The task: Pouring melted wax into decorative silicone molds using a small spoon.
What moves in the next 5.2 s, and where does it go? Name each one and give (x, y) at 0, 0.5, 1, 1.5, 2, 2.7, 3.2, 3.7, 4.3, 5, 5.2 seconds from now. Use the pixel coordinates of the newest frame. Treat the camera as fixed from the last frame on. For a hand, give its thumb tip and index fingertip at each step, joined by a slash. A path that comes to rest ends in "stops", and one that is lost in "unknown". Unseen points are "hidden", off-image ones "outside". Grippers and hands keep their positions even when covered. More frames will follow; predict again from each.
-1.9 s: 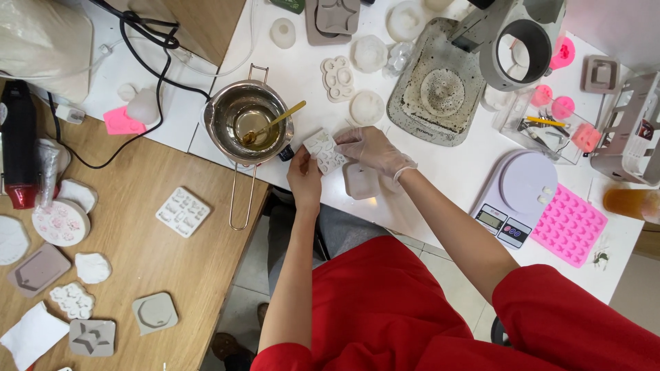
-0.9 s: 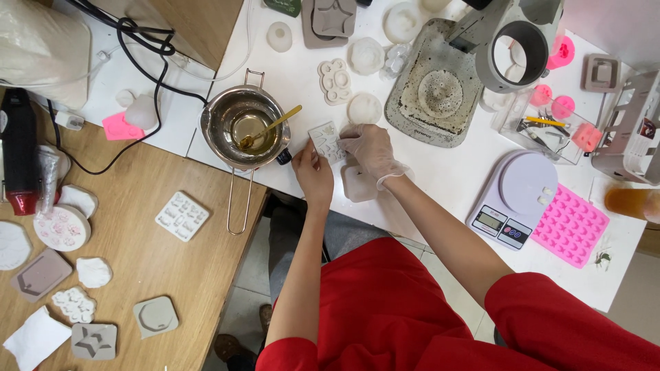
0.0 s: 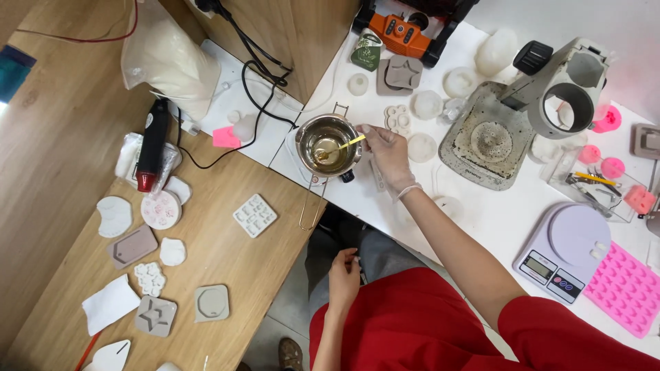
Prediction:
small long-handled gold spoon: (343, 145) (348, 142) (364, 134) (383, 137) (406, 149) (408, 153) (407, 152) (405, 152) (399, 152) (396, 156) (394, 157)
left hand: (355, 262)/(356, 251) (324, 275)/(326, 266) (323, 229)/(331, 232) (328, 220)/(337, 231) (330, 223)/(339, 227) (327, 221)/(337, 222) (329, 222)/(339, 221) (329, 222)/(336, 224) stops
right hand: (363, 129)/(356, 131) (378, 123)/(366, 134) (395, 114)/(382, 122) (415, 113)/(403, 123) (438, 130)/(426, 140) (438, 135)/(428, 145) (435, 136)/(425, 145) (429, 137)/(420, 147) (401, 145)/(399, 150) (393, 149)/(391, 153) (389, 150)/(388, 153)

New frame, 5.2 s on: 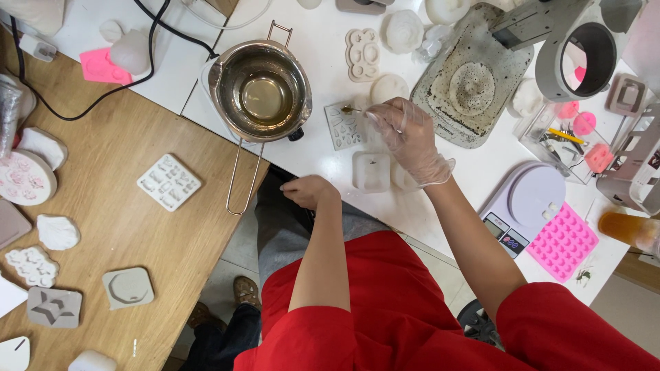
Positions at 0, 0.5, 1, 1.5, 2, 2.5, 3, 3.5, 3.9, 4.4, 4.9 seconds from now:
right hand: (371, 113)/(368, 114) (364, 111)/(361, 112) (378, 107)/(374, 113) (376, 110)/(373, 115) (377, 108)/(374, 115) (375, 111)/(373, 117) (388, 105)/(380, 109) (382, 112)/(376, 116) (379, 111)/(376, 114) (375, 110)/(372, 110) (376, 115)/(372, 111)

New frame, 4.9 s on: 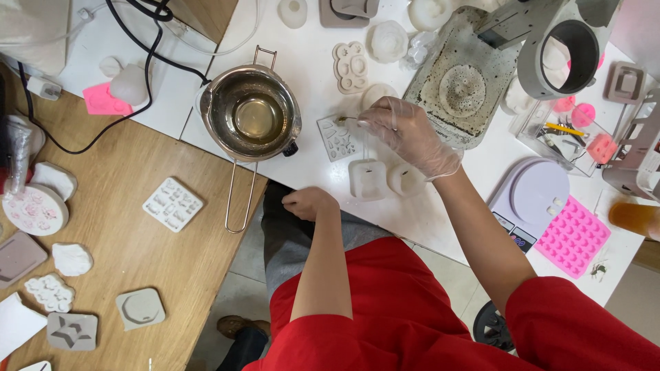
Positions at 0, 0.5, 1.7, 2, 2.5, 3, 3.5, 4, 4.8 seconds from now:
right hand: (365, 123)/(361, 119) (365, 117)/(363, 116) (391, 94)/(384, 106) (381, 98)/(376, 115) (368, 94)/(368, 111) (362, 95)/(363, 106) (353, 92)/(356, 101) (350, 98)/(354, 104) (353, 105)/(362, 112)

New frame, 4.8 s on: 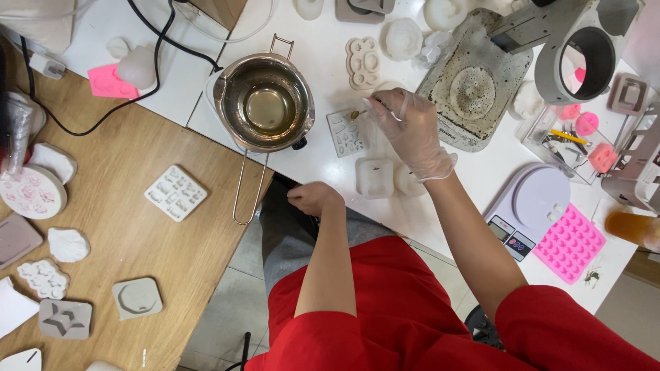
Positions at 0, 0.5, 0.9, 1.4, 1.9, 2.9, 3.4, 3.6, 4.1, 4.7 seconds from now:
small long-handled gold spoon: (372, 108) (392, 95) (313, 96) (311, 94) (310, 92) (309, 92) (352, 91) (392, 93) (394, 103) (388, 102)
left hand: (285, 197)/(293, 191) (290, 197)/(297, 194) (289, 194)/(301, 189) (293, 190)/(305, 185) (292, 189)/(306, 182) (294, 188)/(309, 180) (298, 191)/(309, 182) (297, 191)/(307, 184) stops
right hand: (365, 99)/(373, 107) (448, 75)/(428, 87) (354, 71)/(340, 89) (349, 66)/(335, 84) (356, 56)/(339, 80) (349, 51)/(335, 76) (401, 56)/(382, 74) (445, 65)/(424, 81) (443, 88)/(425, 98) (438, 91)/(418, 101)

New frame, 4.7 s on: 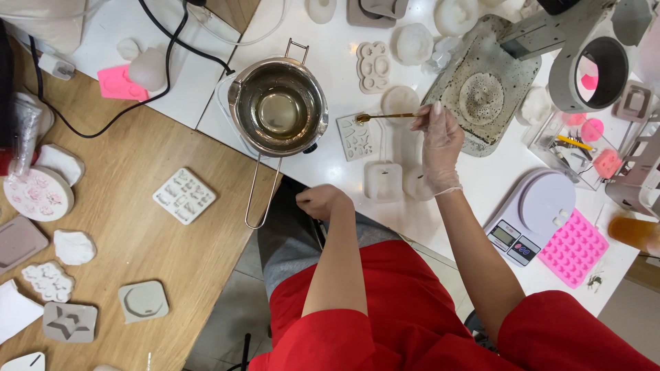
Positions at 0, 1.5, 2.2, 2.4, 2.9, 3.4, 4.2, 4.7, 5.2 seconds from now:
small long-handled gold spoon: (391, 115) (386, 99) (316, 118) (313, 120) (313, 124) (332, 116) (341, 110) (341, 111) (392, 109)
right hand: (441, 105)/(422, 115) (445, 83)/(425, 93) (356, 92)/(339, 108) (352, 95)/(336, 111) (353, 88)/(336, 108) (383, 85)/(365, 102) (390, 76)/(371, 97) (394, 79)/(375, 97) (447, 82)/(427, 95)

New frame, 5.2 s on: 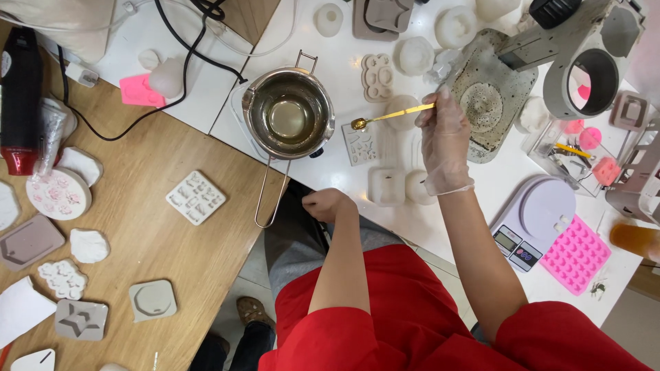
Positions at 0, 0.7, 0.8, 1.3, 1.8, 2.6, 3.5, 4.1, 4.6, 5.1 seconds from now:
small long-handled gold spoon: (395, 113) (390, 125) (389, 126) (385, 127) (386, 131) (388, 133) (375, 159) (378, 157) (376, 162) (370, 158)
left hand: (301, 204)/(309, 197) (301, 203)/(310, 195) (301, 203)/(311, 194) (302, 203)/(312, 195) (301, 205)/(310, 199) (298, 208)/(307, 203) (298, 210)/(310, 201) (298, 210)/(308, 201) (297, 207)/(305, 201) (341, 198)/(335, 181)
right hand: (447, 88)/(429, 100) (433, 103)/(417, 116) (431, 104)/(415, 116) (427, 105)/(413, 117) (427, 112)/(413, 124) (432, 116)/(414, 127) (366, 159)/(366, 157) (377, 158)/(374, 159) (378, 161)/(374, 162) (373, 162)/(367, 158)

